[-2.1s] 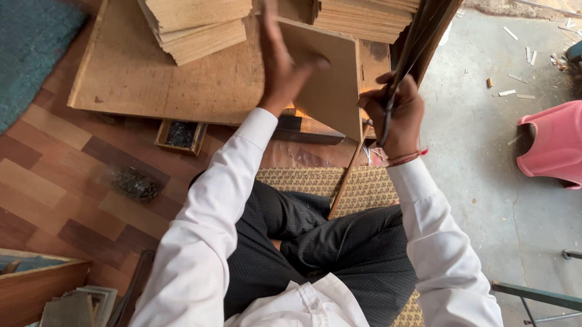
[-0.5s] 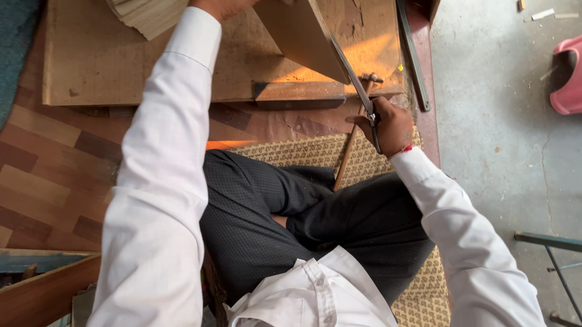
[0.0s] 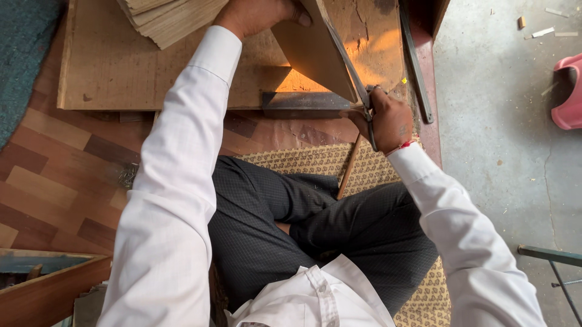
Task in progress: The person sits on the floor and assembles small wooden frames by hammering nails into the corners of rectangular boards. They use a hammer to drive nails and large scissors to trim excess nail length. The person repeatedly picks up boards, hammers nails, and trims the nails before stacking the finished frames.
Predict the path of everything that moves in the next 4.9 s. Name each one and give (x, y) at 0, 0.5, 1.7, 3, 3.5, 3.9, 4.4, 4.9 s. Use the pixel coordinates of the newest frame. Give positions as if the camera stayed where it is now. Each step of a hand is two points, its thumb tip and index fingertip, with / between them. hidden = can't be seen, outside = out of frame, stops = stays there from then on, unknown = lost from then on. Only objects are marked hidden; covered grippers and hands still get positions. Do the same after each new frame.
rectangular brown board: (316, 47) (314, 42) (321, 29) (318, 77) (308, 88) (306, 90) (304, 87) (297, 90)
large metal scissors: (357, 84) (348, 61) (426, 172) hidden hidden hidden hidden hidden
left hand: (307, 20)/(302, 7) (304, 25)/outside outside (272, 66)/(246, 48) (274, 110)/(273, 91) (274, 110)/(271, 91) (274, 104)/(272, 101) (269, 95)/(255, 80)
right hand: (340, 116)/(370, 103) (325, 101)/(362, 82) (440, 193)/(443, 192) (365, 92)/(362, 80) (344, 112)/(350, 94) (346, 102)/(347, 93) (346, 103)/(349, 99) (360, 103)/(360, 92)

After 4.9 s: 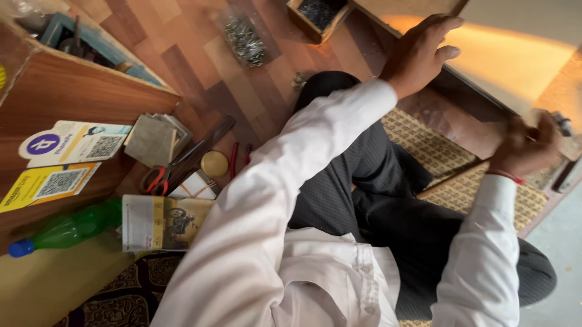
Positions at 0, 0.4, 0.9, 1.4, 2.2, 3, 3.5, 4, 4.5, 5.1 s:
red-handled pliers: (239, 159) (239, 159) (239, 159) (239, 159) (239, 159) (239, 159) (239, 159) (319, 165) (491, 177) (533, 130)
small metal hanger: (299, 81) (299, 81) (301, 83) (298, 62) (456, 135) hidden hidden hidden hidden (471, 101)
left hand: (453, 46)/(457, 17) (265, 83)/(265, 66) (299, 86)/(298, 82) (302, 66)/(302, 57) (439, 129)/(443, 128) (431, 167)/(430, 172) (291, 129)/(288, 123) (248, 157)/(240, 134) (412, 226)/(436, 221) (454, 100)/(456, 100)
right hand: (523, 123)/(537, 112) (500, 141)/(505, 133) (500, 141)/(502, 139) (489, 136)/(491, 134) (446, 136)/(449, 131) (439, 177)/(439, 170) (455, 157)/(450, 163) (426, 135)/(441, 127) (499, 168)/(468, 161) (489, 134)/(491, 125)

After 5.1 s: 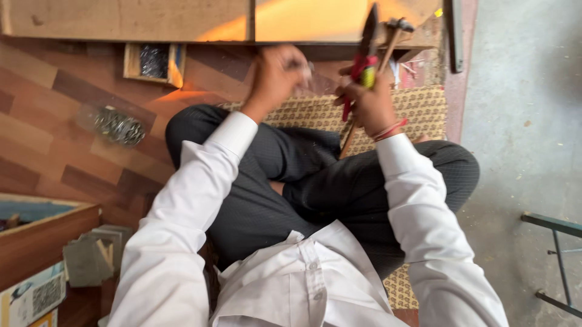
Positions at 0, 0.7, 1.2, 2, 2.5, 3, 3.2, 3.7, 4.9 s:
red-handled pliers: (364, 62) (335, 55) (339, 60) (331, 87) (306, 136) stops
small metal hanger: (307, 68) (332, 11) (335, 19) (318, 4) (336, 39) (322, 50) (317, 47) stops
left hand: (305, 70)/(307, 69) (329, 9)/(331, 5) (329, 12)/(333, 6) (310, 4)/outside (322, 40)/(323, 36) (307, 32)/(305, 29) (313, 37)/(306, 35) (314, 37)/(309, 37) (160, 70)/(164, 69)
right hand: (347, 80)/(347, 71) (321, 76)/(330, 71) (328, 80)/(338, 69) (316, 108)/(324, 93) (336, 58)/(334, 52) (328, 54)/(330, 52) (323, 46)/(329, 52) (324, 50)/(318, 55) (322, 41)/(321, 51)

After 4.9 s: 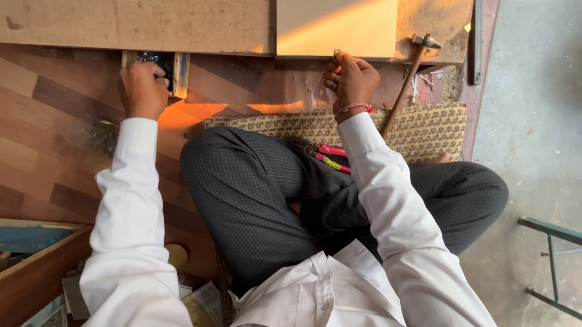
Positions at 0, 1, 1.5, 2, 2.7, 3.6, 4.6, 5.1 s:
wooden-handled hammer: (405, 86) (405, 86) (405, 86) (405, 86) (405, 86) (398, 86) (374, 98) (355, 99)
left hand: (158, 75)/(162, 73) (144, 54)/(145, 45) (328, 42)/(331, 36) (328, 43)/(328, 46) (328, 46)/(328, 46) (328, 43)/(332, 47) (331, 45)/(329, 48) (317, 39)/(325, 23)
right hand: (341, 50)/(340, 60) (341, 50)/(341, 58) (342, 49)/(340, 58) (340, 50)/(337, 58) (340, 52)/(334, 58) (373, 132)/(373, 126) (371, 145)/(380, 129) (366, 142)/(372, 127)

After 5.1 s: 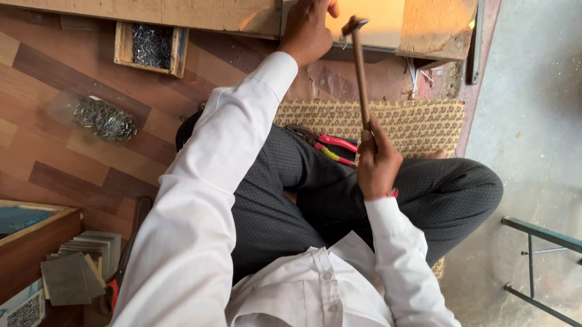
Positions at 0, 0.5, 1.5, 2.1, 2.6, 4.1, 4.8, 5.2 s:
wooden-handled hammer: (362, 86) (401, 64) (390, 99) (392, 98) (391, 98) (387, 101) (371, 87) (358, 86)
left hand: (322, 26)/(332, 10) (323, 21)/(335, 5) (249, 7)/(243, 3) (158, 53)/(160, 45) (148, 44)/(151, 35) (336, 31)/(333, 34) (339, 34)/(339, 34) (335, 34)/(341, 28)
right hand: (367, 133)/(374, 118) (386, 135)/(396, 115) (388, 128)/(377, 119) (390, 120)/(374, 113) (387, 120)/(372, 113) (382, 121)/(366, 117) (369, 135)/(377, 119) (362, 147)/(363, 128)

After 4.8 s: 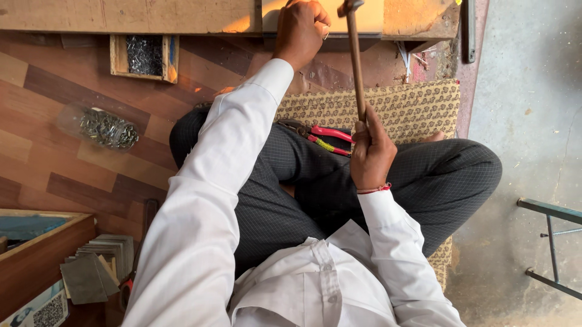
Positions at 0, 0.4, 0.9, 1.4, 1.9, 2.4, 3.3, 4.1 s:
rectangular brown board: (335, 15) (335, 15) (335, 15) (335, 15) (335, 15) (335, 15) outside (364, 36)
wooden-handled hammer: (357, 73) (347, 74) (350, 77) (356, 75) (355, 76) (380, 60) (393, 55) (412, 35)
left hand: (324, 24)/(324, 25) (321, 25)/(326, 19) (308, 31)/(309, 28) (308, 19)/(308, 21) (310, 15)/(310, 19) (313, 10)/(309, 15) (324, 44)/(321, 20) (340, 97)/(346, 88)
right hand: (361, 121)/(368, 105) (358, 135)/(356, 116) (348, 121)/(352, 111) (357, 128)/(359, 119) (360, 125)/(367, 111) (366, 128)/(372, 112) (385, 108)/(378, 112) (384, 76)/(368, 76)

